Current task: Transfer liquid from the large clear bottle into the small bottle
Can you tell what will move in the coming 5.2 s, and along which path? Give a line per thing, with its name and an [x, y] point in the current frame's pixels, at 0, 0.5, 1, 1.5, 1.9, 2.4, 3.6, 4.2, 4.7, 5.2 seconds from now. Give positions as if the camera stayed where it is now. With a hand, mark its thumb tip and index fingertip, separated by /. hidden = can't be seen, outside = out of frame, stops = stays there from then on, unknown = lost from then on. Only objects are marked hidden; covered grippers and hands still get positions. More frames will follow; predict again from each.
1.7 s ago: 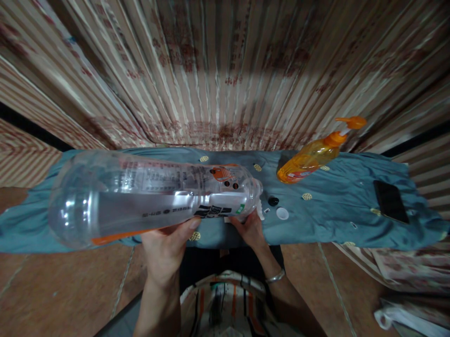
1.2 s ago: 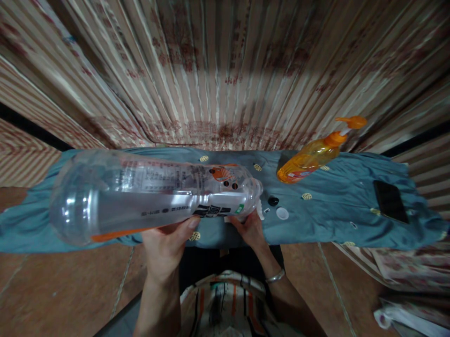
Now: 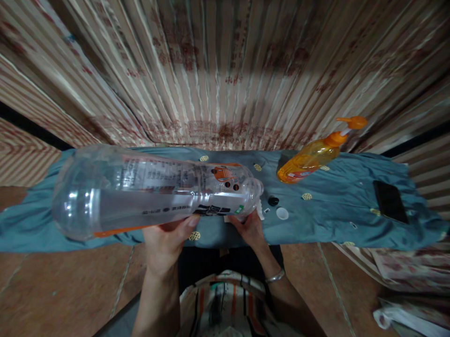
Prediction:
large clear plastic bottle with silver and orange label: [157, 192] [157, 191] [156, 190] [156, 190] [157, 189] [157, 188] [165, 183] [167, 183] [164, 182] [163, 182]
left hand: [198, 211]/[175, 177] [196, 212]/[172, 176] [197, 212]/[170, 173] [198, 211]/[175, 175] [203, 211]/[175, 171] [202, 213]/[175, 171] [204, 210]/[178, 171] [203, 209]/[182, 177] [206, 211]/[179, 168] [210, 211]/[179, 164]

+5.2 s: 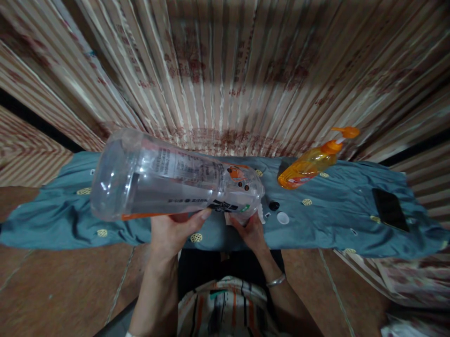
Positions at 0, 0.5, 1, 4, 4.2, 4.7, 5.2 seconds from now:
large clear plastic bottle with silver and orange label: [175, 180] [175, 179] [174, 176] [176, 168] [176, 166] [178, 165] hidden
left hand: [218, 206]/[188, 165] [215, 206]/[187, 170] [219, 201]/[188, 165] [222, 200]/[200, 190] [224, 200]/[201, 184] [223, 200]/[205, 179] unknown

